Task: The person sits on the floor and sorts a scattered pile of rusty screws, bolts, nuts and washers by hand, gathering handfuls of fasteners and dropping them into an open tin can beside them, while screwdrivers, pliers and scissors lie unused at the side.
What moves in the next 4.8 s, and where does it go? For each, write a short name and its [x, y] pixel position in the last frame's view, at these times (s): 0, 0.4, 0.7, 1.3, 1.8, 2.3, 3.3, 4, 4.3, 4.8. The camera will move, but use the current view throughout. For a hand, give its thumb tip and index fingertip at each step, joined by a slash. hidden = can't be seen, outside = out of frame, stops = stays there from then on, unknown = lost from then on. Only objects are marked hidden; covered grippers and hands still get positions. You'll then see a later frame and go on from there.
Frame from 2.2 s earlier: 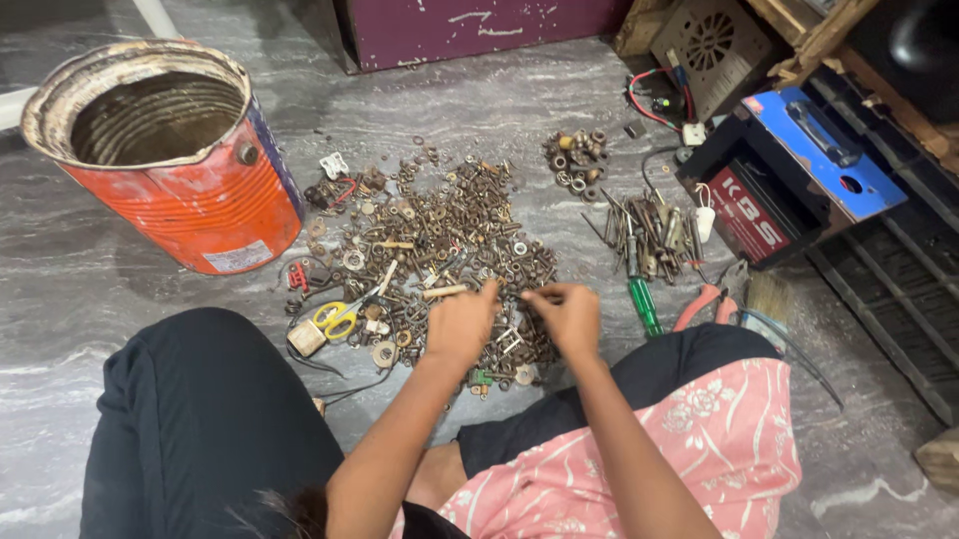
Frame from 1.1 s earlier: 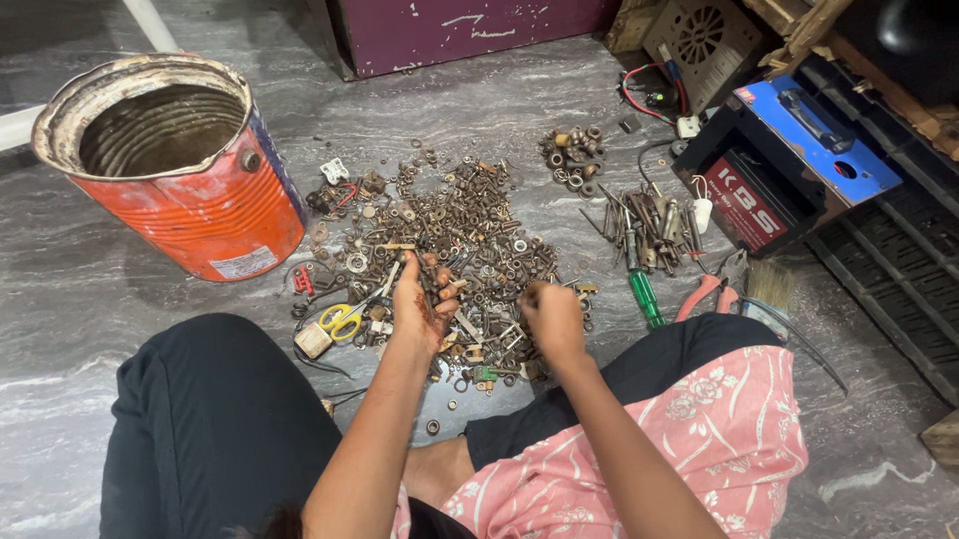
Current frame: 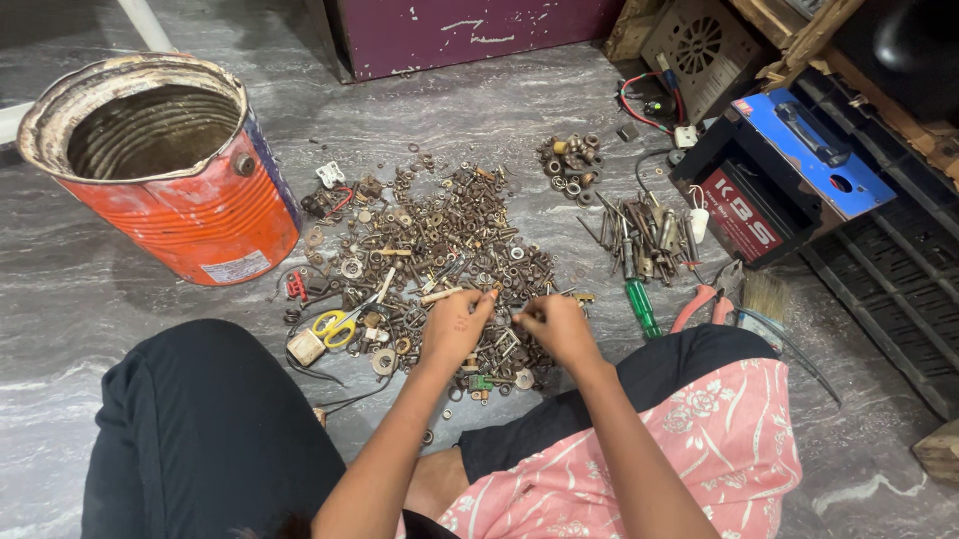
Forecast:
handful of rusty fasteners: [475, 313] [493, 326] hidden hidden hidden [427, 284] hidden [432, 300] [404, 299] [402, 300]
left hand: [489, 292]/[486, 313] [497, 288]/[520, 302] [526, 319]/[517, 325] [509, 337]/[515, 328] [517, 313]/[512, 314] [406, 247]/[427, 263] [454, 292]/[477, 291] [411, 279]/[429, 283] [382, 275]/[399, 282] [378, 278]/[395, 284]
right hand: [516, 318]/[527, 314] [599, 266]/[582, 277] [543, 307]/[559, 306] [538, 315]/[546, 318] [601, 257]/[591, 284] [550, 314]/[568, 302] [459, 309]/[451, 307] [530, 300]/[544, 287] [549, 321]/[558, 308] [561, 294]/[566, 285]

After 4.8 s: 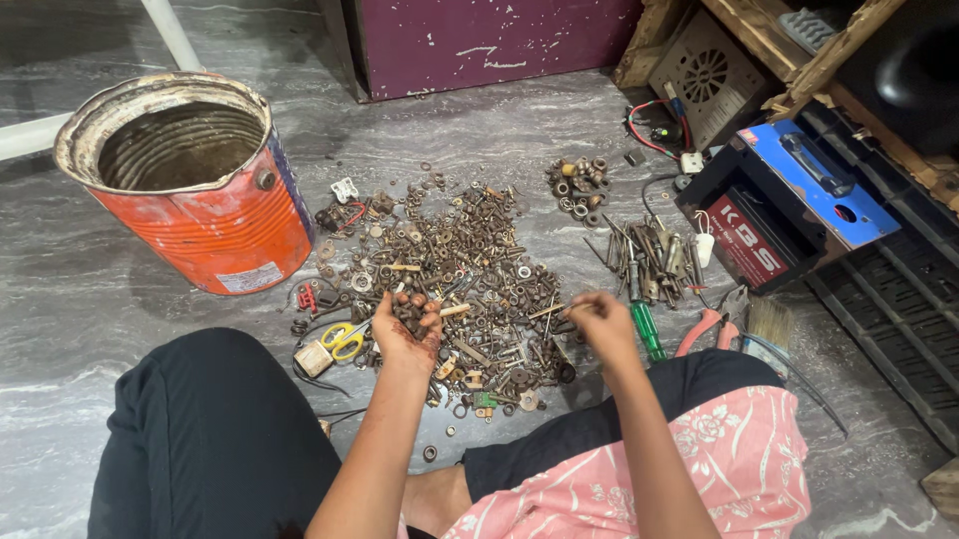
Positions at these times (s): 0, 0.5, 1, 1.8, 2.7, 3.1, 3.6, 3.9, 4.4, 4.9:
handful of rusty fasteners: [409, 314] [410, 315] [410, 310] [421, 315] [372, 282] [362, 278] [360, 278] [347, 276] [329, 275] [328, 272]
small handful of rusty bolts: hidden hidden hidden hidden [508, 284] [502, 278] [495, 271] [491, 267] hidden hidden
left hand: [387, 293]/[404, 299] [388, 293]/[405, 300] [387, 286]/[403, 296] [400, 291]/[415, 302] [352, 250]/[368, 262] [338, 253]/[355, 261] [336, 253]/[350, 261] [321, 252]/[338, 260] [303, 249]/[319, 259] [303, 246]/[319, 257]
right hand: [567, 313]/[572, 305] [548, 328]/[558, 317] [537, 305]/[541, 293] [499, 297]/[506, 290] [506, 260]/[495, 263] [468, 243]/[470, 231] [461, 256]/[469, 254] [500, 250]/[494, 251] [441, 266]/[430, 253] [442, 294]/[439, 288]

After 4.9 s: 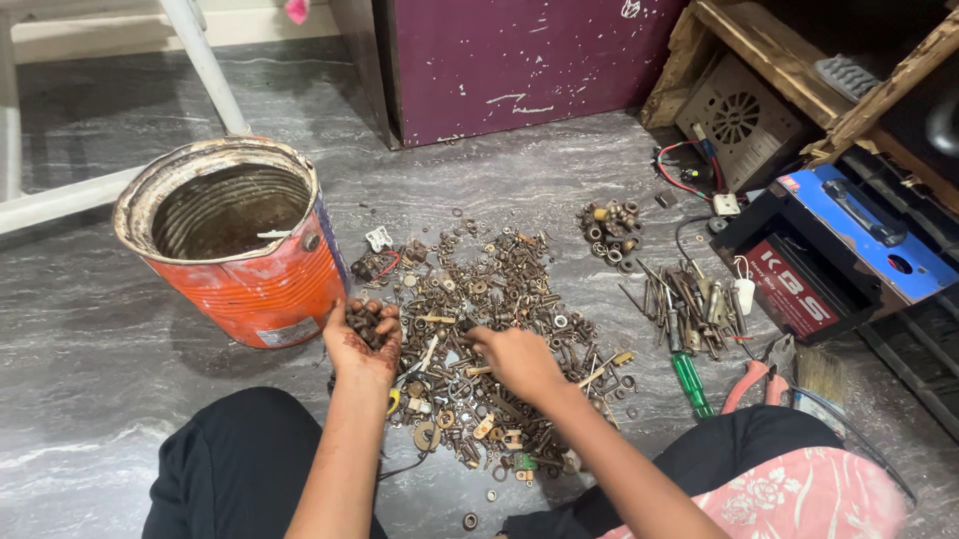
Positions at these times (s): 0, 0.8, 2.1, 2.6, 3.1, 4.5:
handful of rusty fasteners: [364, 323] [342, 326] [348, 327] [342, 333] [347, 332] [352, 331]
left hand: [339, 298]/[356, 309] [316, 302]/[332, 310] [321, 303]/[337, 311] [317, 308]/[333, 317] [323, 309]/[340, 316] [327, 305]/[342, 309]
right hand: [479, 347]/[475, 340] [455, 354]/[447, 333] [511, 346]/[510, 330] [613, 253]/[627, 242] [625, 260]/[638, 238] [591, 368]/[597, 366]

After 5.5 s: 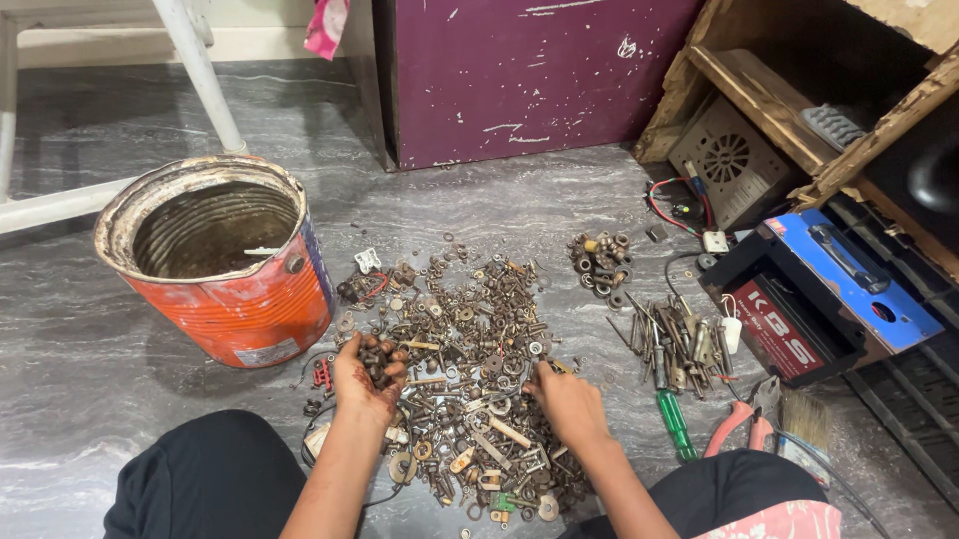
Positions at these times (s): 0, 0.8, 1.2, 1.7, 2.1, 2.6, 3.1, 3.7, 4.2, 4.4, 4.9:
small handful of rusty bolts: hidden [579, 355] hidden hidden hidden hidden hidden [563, 371] [558, 377] [555, 380] [550, 386]
right hand: [526, 387]/[543, 377] [589, 341]/[578, 347] [544, 368]/[548, 351] [562, 339]/[557, 347] [545, 332]/[532, 349] [518, 371]/[518, 365] [514, 373]/[519, 357] [579, 362]/[568, 362] [513, 383]/[518, 376] [514, 385]/[517, 379] [556, 361]/[549, 368]

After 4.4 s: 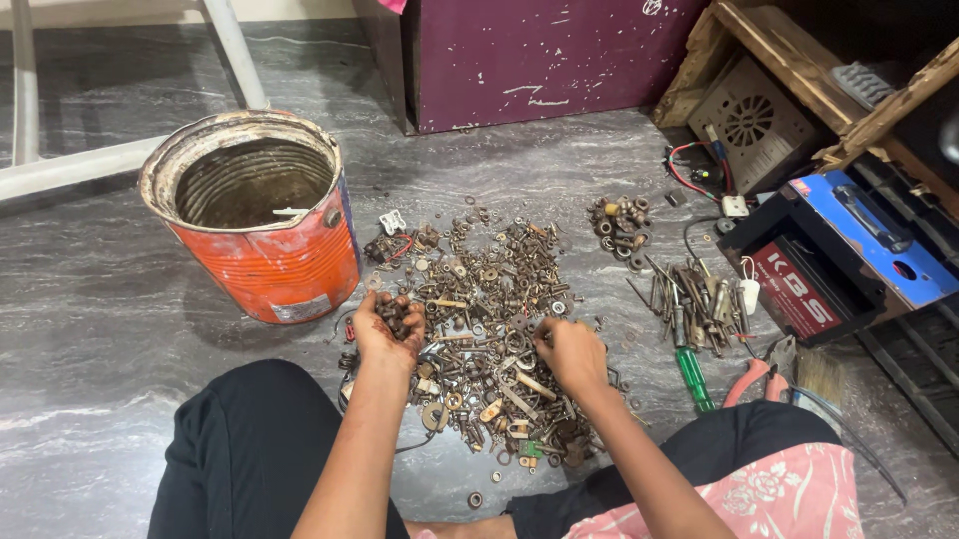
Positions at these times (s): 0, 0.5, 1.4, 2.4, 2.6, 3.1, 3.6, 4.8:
handful of rusty fasteners: [396, 316] [393, 313] [395, 313] [394, 316] [393, 315] [393, 316] [417, 310] [383, 254]
small handful of rusty bolts: [580, 336] [575, 341] [543, 355] [531, 350] [531, 359] [533, 352] [535, 344] hidden
left hand: [371, 291]/[386, 300] [370, 291]/[383, 298] [373, 289]/[388, 297] [369, 291]/[386, 299] [369, 292]/[384, 300] [369, 293]/[384, 300] [389, 285]/[412, 287] [360, 211]/[379, 229]
right hand: [539, 342]/[540, 337] [581, 318]/[573, 325] [532, 329]/[524, 327] [540, 330]/[516, 322] [534, 333]/[508, 342] [520, 339]/[506, 358] [563, 308]/[520, 309] [641, 300]/[583, 289]

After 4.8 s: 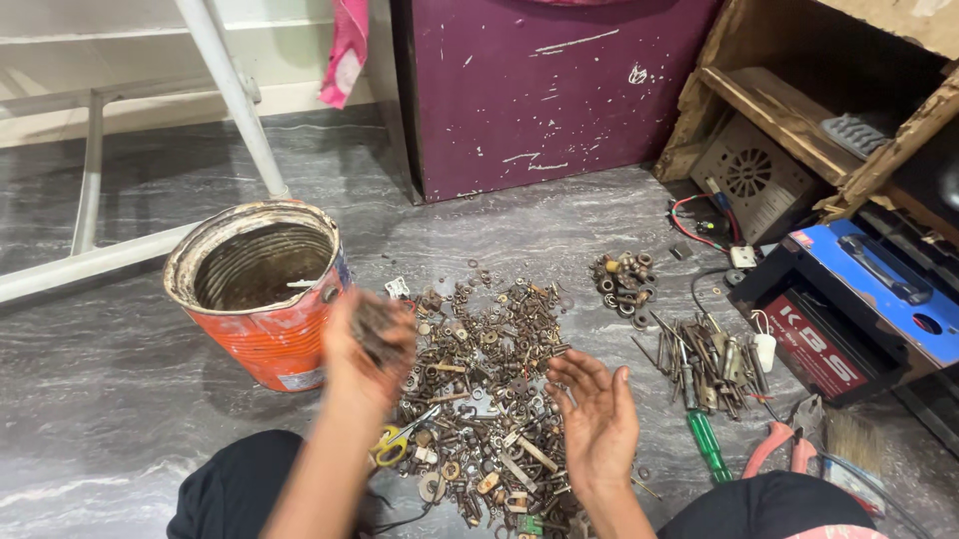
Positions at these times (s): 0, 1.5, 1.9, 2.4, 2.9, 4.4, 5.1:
orange tin can: [262, 295] [262, 295] [262, 295] [262, 295] [265, 330] [284, 347] [143, 353]
left hand: [353, 288]/[371, 303] [348, 278]/[343, 293] [344, 287]/[335, 294] [319, 273]/[317, 261] [371, 305]/[333, 300] [377, 359]/[366, 355] [216, 347]/[206, 324]
right hand: [626, 367]/[570, 355] [586, 369]/[549, 366] [578, 373]/[542, 370] [541, 384]/[516, 382] [532, 391]/[510, 390] [547, 396]/[526, 392] [523, 398]/[507, 394]

